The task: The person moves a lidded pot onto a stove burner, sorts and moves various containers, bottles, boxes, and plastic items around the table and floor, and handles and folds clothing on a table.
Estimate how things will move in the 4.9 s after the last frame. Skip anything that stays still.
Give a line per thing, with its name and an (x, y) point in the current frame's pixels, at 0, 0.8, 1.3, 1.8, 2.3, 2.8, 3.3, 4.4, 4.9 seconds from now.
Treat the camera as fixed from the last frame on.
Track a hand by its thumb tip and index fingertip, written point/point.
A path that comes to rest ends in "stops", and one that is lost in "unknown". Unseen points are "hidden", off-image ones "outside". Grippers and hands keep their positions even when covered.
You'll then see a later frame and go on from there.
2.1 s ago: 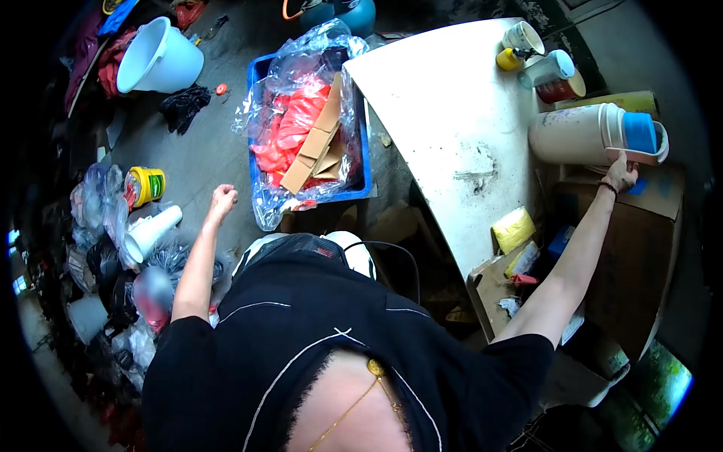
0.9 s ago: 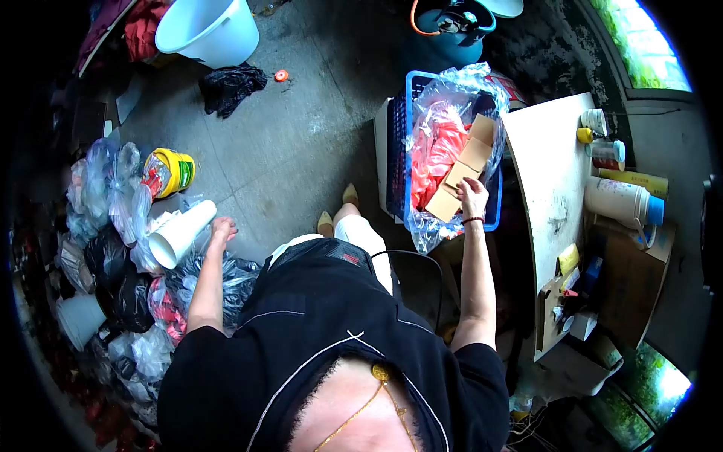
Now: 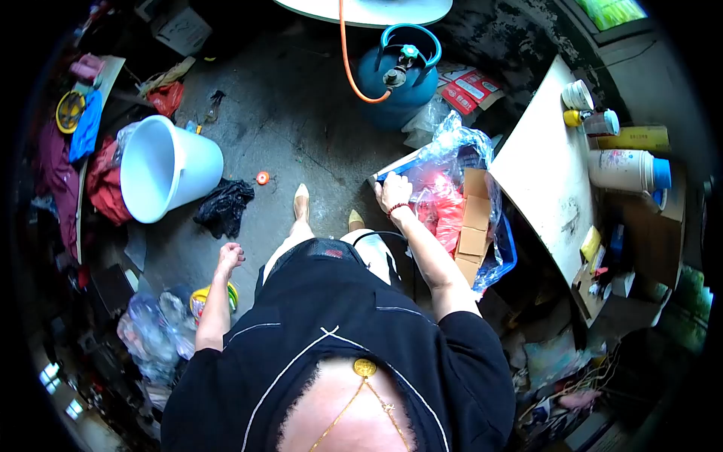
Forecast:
blue plastic basket with wrappers and cardboard: (450, 215) (448, 221) (445, 231) (445, 230) (445, 211) (443, 202) (443, 202) (443, 202) hidden
left hand: (238, 248)/(239, 244) (312, 83)/(315, 82) (340, 71)/(341, 73) (365, 107)/(369, 109) (393, 202)/(395, 198) (459, 273)/(461, 267) (515, 270)/(516, 264) (521, 319)/(520, 318) (516, 358)/(515, 357)
right hand: (379, 186)/(390, 180) (388, 170)/(402, 176) (386, 188)/(395, 192) (387, 188)/(405, 194) (393, 339)/(396, 339) (414, 361)/(414, 360) (439, 372)/(438, 371) (430, 403)/(431, 401) (383, 386)/(383, 383)

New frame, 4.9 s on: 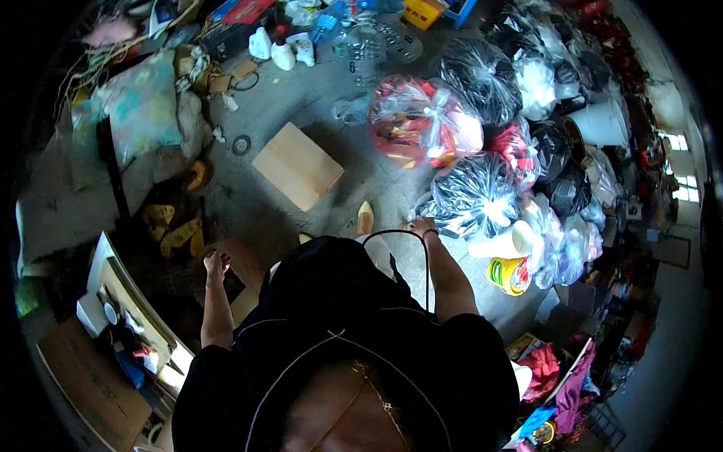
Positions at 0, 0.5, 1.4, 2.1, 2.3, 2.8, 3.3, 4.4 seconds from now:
bunch of large clear and blue plastic bottles: (364, 36) (364, 36) (364, 36) (364, 36) (364, 36) (360, 28) (357, 26) outside
left hand: (220, 251)/(221, 251) (260, 212)/(261, 215) (294, 50)/(299, 52) (226, 85)/(228, 86) (225, 78)/(224, 84) (239, 38)/(239, 42) (239, 28)/(240, 33) (185, 58)/(186, 58)
right hand: (409, 219)/(407, 221) (445, 197)/(448, 197) (425, 72)/(423, 75) (356, 5)/(357, 9) (348, 3)/(350, 7) (348, 3)/(346, 8) outside/(361, 3) outside

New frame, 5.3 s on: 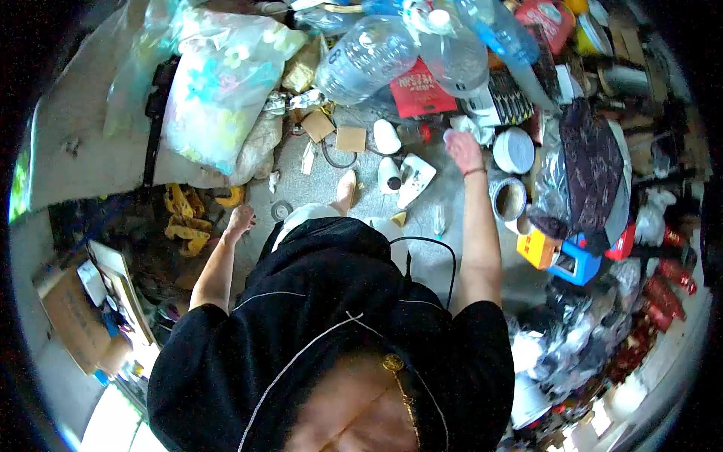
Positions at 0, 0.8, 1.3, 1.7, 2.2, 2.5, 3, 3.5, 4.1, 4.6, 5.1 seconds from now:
left hand: (253, 210)/(253, 215) (351, 185)/(351, 182) (407, 217)/(408, 216) (385, 213)/(387, 211) (398, 202)/(399, 200) (398, 201)/(397, 199) (389, 202)/(388, 200) (406, 215)/(405, 212) (421, 237)/(416, 235) (447, 251)/(443, 246) (436, 205)/(440, 203)
right hand: (467, 131)/(454, 131) (423, 301)/(421, 301) (424, 253)/(420, 252) (398, 206)/(405, 210) (400, 194)/(407, 197) (419, 179)/(417, 183) (430, 197)/(417, 199) (376, 328)/(373, 327) (338, 347)/(336, 346) (344, 344)/(341, 345) (350, 365)/(348, 364)

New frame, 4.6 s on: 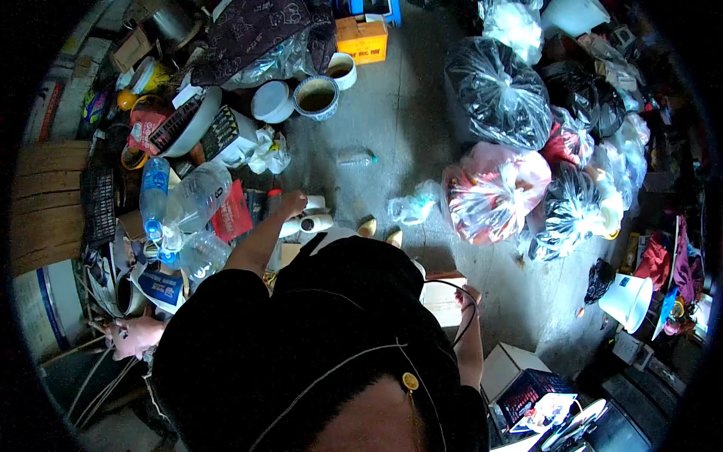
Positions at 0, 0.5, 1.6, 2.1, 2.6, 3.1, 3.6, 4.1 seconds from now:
left hand: (305, 201)/(303, 206) (289, 206)/(288, 201) (435, 216)/(434, 219) (497, 231)/(494, 233) (583, 237)/(581, 239) (599, 266)/(598, 266) (620, 277)/(619, 277) (626, 244)/(626, 246)
right hand: (463, 284)/(462, 288) (476, 288)/(473, 291) (466, 370)/(464, 370) (436, 381)/(436, 384) (535, 366)/(534, 365) (532, 370)/(533, 372) (579, 368)/(578, 368) (618, 329)/(618, 329)

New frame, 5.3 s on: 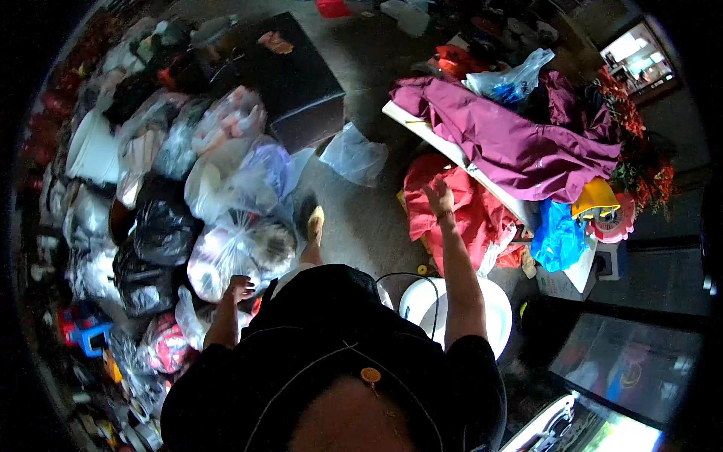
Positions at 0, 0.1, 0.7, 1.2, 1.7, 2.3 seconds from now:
purple raincoat: (511, 141) (511, 141) (512, 143) (505, 152) (517, 154) (540, 123)
left hand: (249, 278)/(249, 275) (246, 233)/(249, 230) (403, 92)/(412, 71) (420, 80)/(435, 55) (439, 72)/(447, 72) (484, 41)/(494, 36)
right hand: (424, 187)/(436, 185) (422, 146)/(447, 133) (427, 88)/(448, 66) (446, 86)/(451, 89) (453, 80)/(457, 84) (474, 30)/(495, 29)

